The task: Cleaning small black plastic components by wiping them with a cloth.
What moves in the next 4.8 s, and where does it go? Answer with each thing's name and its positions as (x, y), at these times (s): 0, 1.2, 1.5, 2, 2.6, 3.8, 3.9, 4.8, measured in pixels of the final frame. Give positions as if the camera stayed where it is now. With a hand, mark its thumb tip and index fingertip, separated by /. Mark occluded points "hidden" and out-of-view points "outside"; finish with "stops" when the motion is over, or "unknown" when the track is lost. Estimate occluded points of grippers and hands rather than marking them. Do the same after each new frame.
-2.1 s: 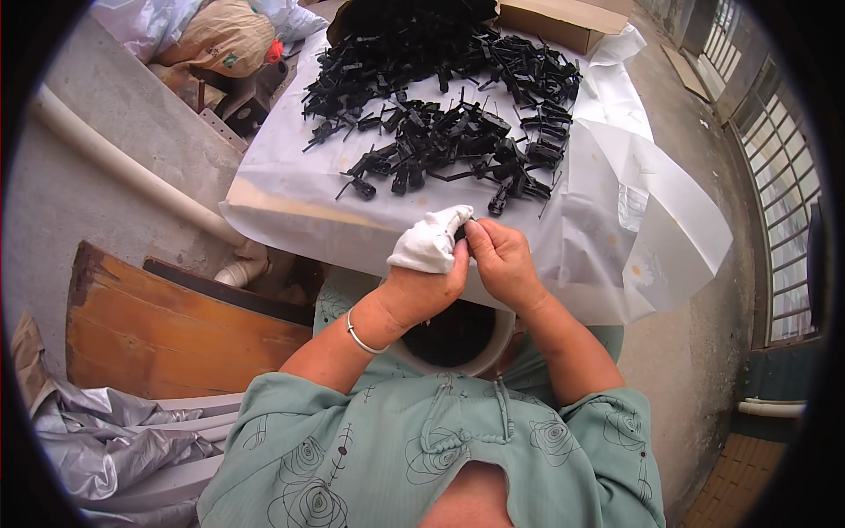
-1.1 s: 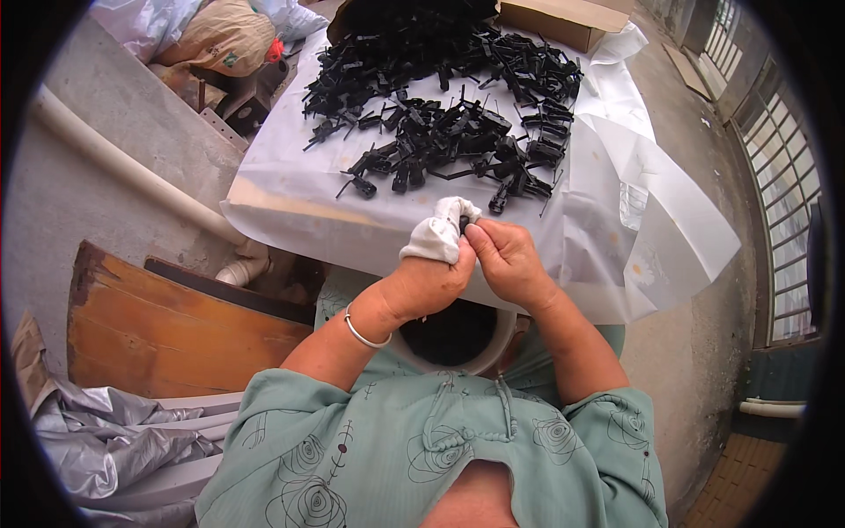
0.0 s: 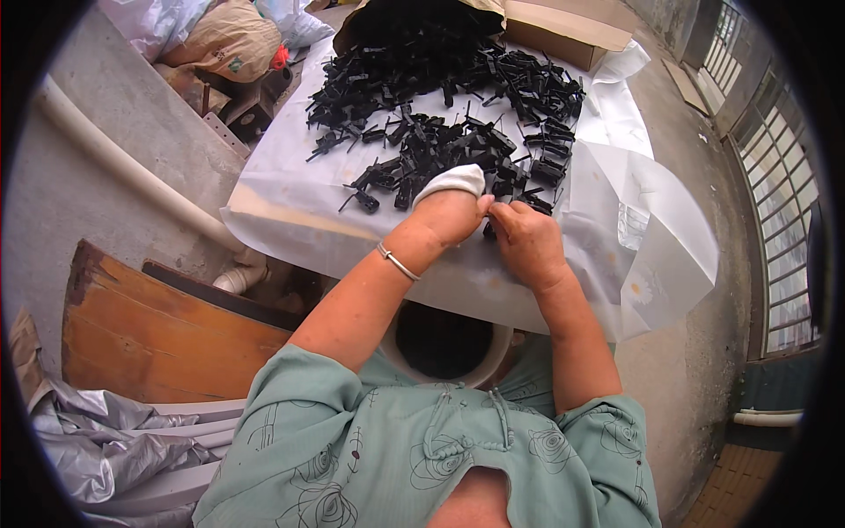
small black plastic component: (490, 224) (472, 230) (452, 213) (463, 232) (470, 302) hidden hidden hidden
small black plastic component: hidden hidden hidden hidden (495, 225) (495, 219) (478, 208) (460, 270)
left hand: (486, 198)/(475, 195) (476, 239)/(477, 211) (459, 219)/(461, 192) (464, 243)/(474, 222) (463, 256)/(476, 232) (499, 232)/(502, 208) (485, 207)/(480, 198) (458, 274)/(457, 270)
right hand: (498, 216)/(495, 209) (478, 225)/(476, 244) (480, 251)/(481, 243) (475, 238)/(481, 247) (537, 186)/(544, 190) (505, 223)/(503, 225) (508, 225)/(510, 212) (446, 311)/(451, 301)

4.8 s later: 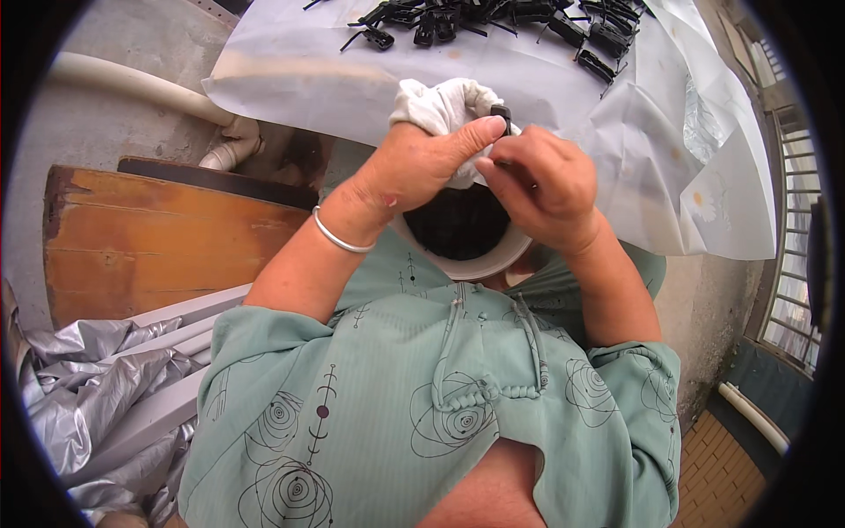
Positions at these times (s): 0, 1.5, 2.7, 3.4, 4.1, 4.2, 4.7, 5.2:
small black plastic component: (500, 120) (453, 108) (461, 136) hidden hidden hidden hidden hidden
left hand: (499, 123)/(496, 121) (466, 119)/(461, 82) (462, 142)/(478, 116) (449, 232)/(446, 233) (442, 190)/(452, 183) (438, 188)/(448, 181) (441, 184)/(442, 156) (445, 193)/(444, 161)
right hand: (479, 170)/(490, 156) (500, 130)/(502, 128) (474, 132)/(490, 150) (483, 145)/(513, 164) (446, 187)/(468, 177) (437, 220)/(458, 204) (448, 214)/(472, 197) (451, 180)/(461, 195)

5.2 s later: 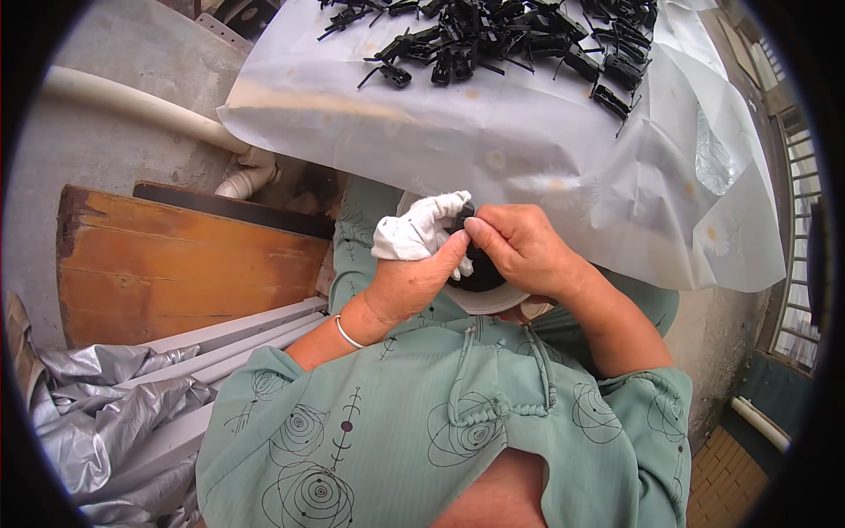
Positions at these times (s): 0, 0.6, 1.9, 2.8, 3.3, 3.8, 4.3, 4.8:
small black plastic component: hidden hidden hidden hidden (459, 187) (405, 172) (414, 216) (449, 222)
left hand: (465, 235)/(464, 202) (450, 230)/(449, 196) (456, 224)/(463, 198) (489, 239)/(497, 230) (425, 217)/(409, 154) (408, 192)/(427, 149) (414, 236)/(409, 192) (454, 231)/(454, 196)
right hand: (471, 224)/(480, 236) (455, 217)/(464, 239) (466, 213)/(473, 223) (492, 200)/(505, 220) (454, 194)/(457, 160) (404, 222)/(400, 197) (427, 226)/(448, 238) (460, 210)/(465, 244)

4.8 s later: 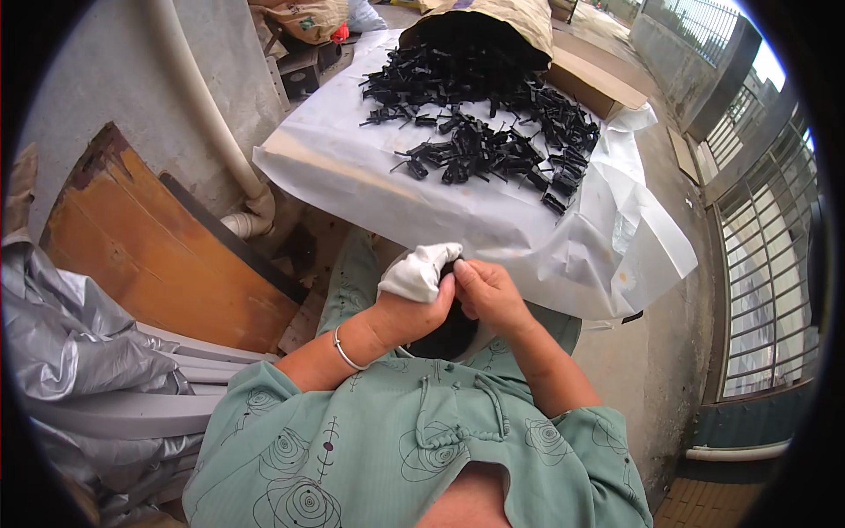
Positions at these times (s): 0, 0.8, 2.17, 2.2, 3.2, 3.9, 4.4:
small black plastic component: (449, 268) (444, 231) hidden hidden hidden hidden hidden
small black plastic component: hidden hidden (462, 199) (468, 200) (427, 230) (439, 238) (448, 244)
left hand: (452, 273)/(456, 249) (449, 243)/(458, 226) (453, 203)/(451, 179) (452, 207)/(449, 182) (427, 237)/(426, 209) (433, 241)/(427, 213) (453, 256)/(460, 232)
right hand: (456, 261)/(456, 286) (462, 242)/(468, 253) (469, 189)/(471, 185) (471, 189)/(473, 186) (436, 228)/(444, 243) (471, 227)/(467, 223) (467, 253)/(471, 267)

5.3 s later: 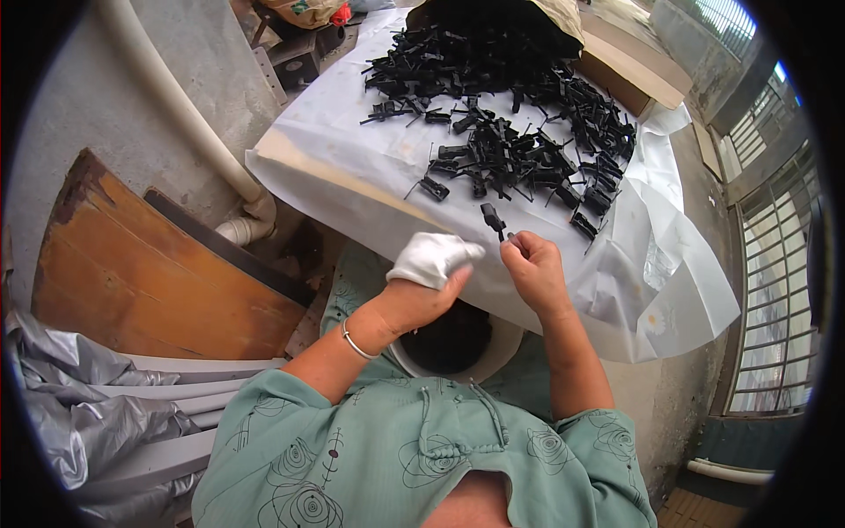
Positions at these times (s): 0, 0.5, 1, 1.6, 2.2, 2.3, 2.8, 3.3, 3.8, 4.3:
small black plastic component: (492, 218) (461, 250) (474, 272) (460, 260) (451, 265) (441, 247) (444, 265) (448, 270) (444, 267) hidden
small black plastic component: (434, 189) (434, 189) (434, 189) (434, 189) (434, 189) (434, 189) (434, 189) (434, 189) (434, 189) (439, 206)
left hand: (468, 270)/(478, 252) (477, 251)/(457, 227) (477, 285)/(484, 262) (461, 269)/(461, 241) (452, 272)/(452, 242) (449, 262)/(446, 228) (446, 272)/(463, 244) (449, 283)/(464, 252) (451, 286)/(455, 260) (423, 207)/(435, 177)
right hand: (503, 244)/(508, 258) (481, 262)/(496, 268) (480, 246)/(492, 256) (468, 259)/(472, 279) (463, 260)/(456, 279) (465, 263)/(463, 270) (483, 273)/(486, 263) (458, 269)/(473, 276) (451, 264)/(458, 282) (449, 219)/(462, 204)

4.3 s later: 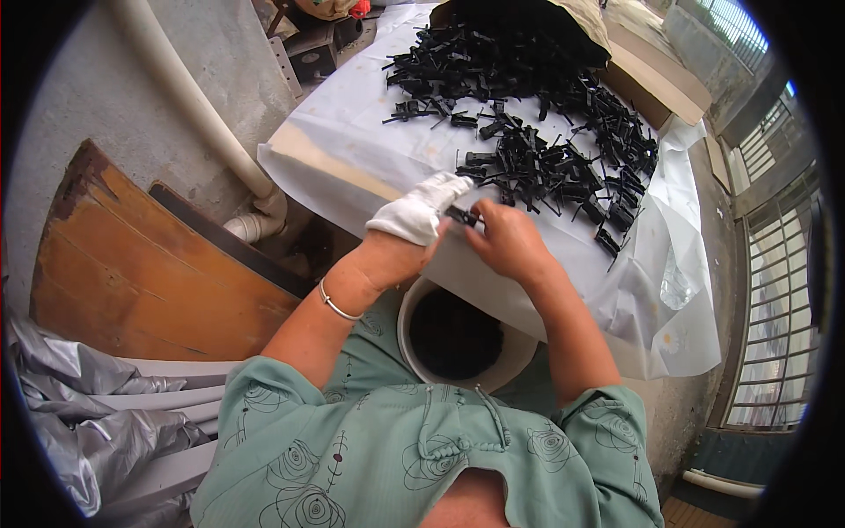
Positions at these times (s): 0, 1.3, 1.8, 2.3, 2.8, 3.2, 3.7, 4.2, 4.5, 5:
small black plastic component: (462, 216) (484, 261) (491, 257) (485, 255) hidden hidden hidden hidden hidden hidden
small black plastic component: hidden hidden hidden hidden (496, 214) (496, 214) (507, 240) (498, 254) (487, 255) (493, 251)
left hand: (447, 217)/(461, 187) (484, 271)/(490, 242) (490, 265)/(500, 235) (483, 269)/(493, 247) (473, 254)/(481, 244) (488, 237)/(498, 233) (504, 251)/(511, 228) (504, 262)/(510, 235) (493, 264)/(498, 239) (500, 261)/(509, 229)
right hand: (470, 228)/(482, 213) (489, 256)/(476, 275) (501, 266)/(507, 259) (489, 257)/(492, 275) (518, 222)/(521, 218) (542, 227)/(545, 220) (503, 269)/(519, 267) (506, 258)/(502, 272) (497, 254)/(487, 267) (509, 269)/(513, 263)

